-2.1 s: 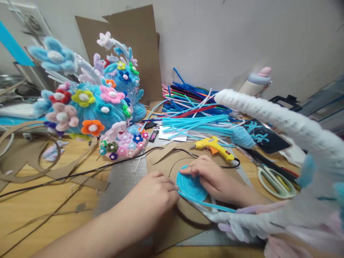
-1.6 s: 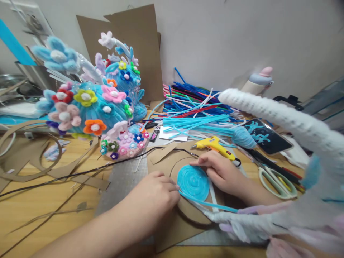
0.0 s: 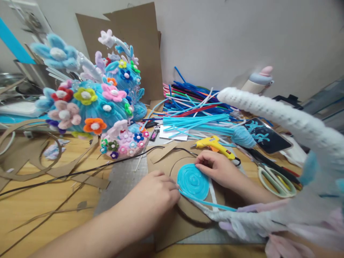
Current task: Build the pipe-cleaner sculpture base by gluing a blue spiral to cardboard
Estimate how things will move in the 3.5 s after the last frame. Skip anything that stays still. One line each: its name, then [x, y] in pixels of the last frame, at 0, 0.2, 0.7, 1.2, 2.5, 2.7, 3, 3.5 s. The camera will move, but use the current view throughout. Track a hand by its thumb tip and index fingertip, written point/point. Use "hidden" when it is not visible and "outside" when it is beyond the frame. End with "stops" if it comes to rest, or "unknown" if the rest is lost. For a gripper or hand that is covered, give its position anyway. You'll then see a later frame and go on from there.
right hand: [197, 164]/[197, 167] [196, 165]/[197, 168] [194, 164]/[194, 167] [191, 164]/[191, 168] [188, 172]/[184, 173] [189, 168]/[184, 171] [191, 167]/[186, 170] [195, 182]/[180, 169]

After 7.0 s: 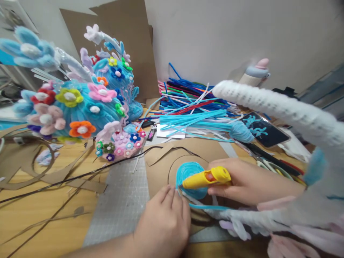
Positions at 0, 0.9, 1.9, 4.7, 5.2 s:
yellow hot glue gun: [209, 177] [204, 177] [225, 140] [217, 144] [217, 144]
left hand: [184, 207]/[185, 197] [184, 207]/[184, 197] [183, 208]/[184, 197] [172, 214]/[180, 214] [174, 217]/[181, 217]
right hand: [206, 189]/[212, 187] [204, 189]/[208, 188] [219, 142]/[221, 158] unknown

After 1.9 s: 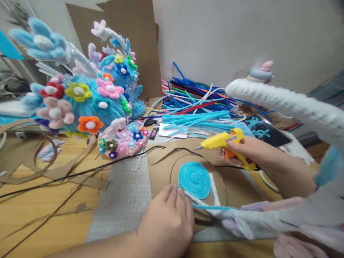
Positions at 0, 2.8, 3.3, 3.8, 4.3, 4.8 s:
yellow hot glue gun: [228, 140] [220, 144] stops
left hand: [186, 206]/[187, 196] [175, 212]/[182, 212] [177, 215]/[183, 216] [177, 192]/[181, 196] [184, 184]/[184, 188] [182, 185]/[183, 190]

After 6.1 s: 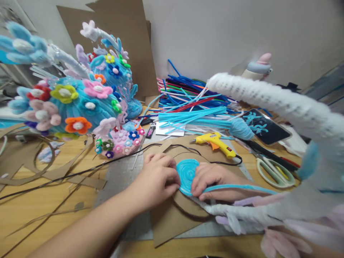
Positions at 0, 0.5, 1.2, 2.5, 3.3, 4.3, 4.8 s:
left hand: [177, 185]/[180, 188] [176, 185]/[179, 188] [175, 186]/[178, 188] [175, 185]/[179, 188] [176, 189]/[182, 192] [173, 205]/[182, 190] [174, 206]/[181, 190]
right hand: [200, 203]/[197, 201] [198, 203]/[195, 201] [199, 200]/[194, 198] [197, 199]/[192, 200] [200, 199]/[200, 205] [200, 202]/[192, 198] [200, 171]/[189, 174]

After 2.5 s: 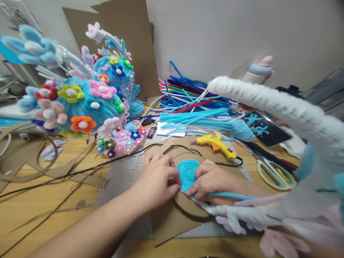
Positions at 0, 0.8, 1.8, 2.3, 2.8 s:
left hand: [176, 185]/[179, 188] [176, 189]/[183, 191] [173, 205]/[182, 190] [174, 206]/[182, 190] [163, 206]/[182, 188]
right hand: [197, 199]/[193, 200] [200, 199]/[200, 205] [200, 202]/[193, 198] [201, 172]/[190, 175] [203, 164]/[192, 166]

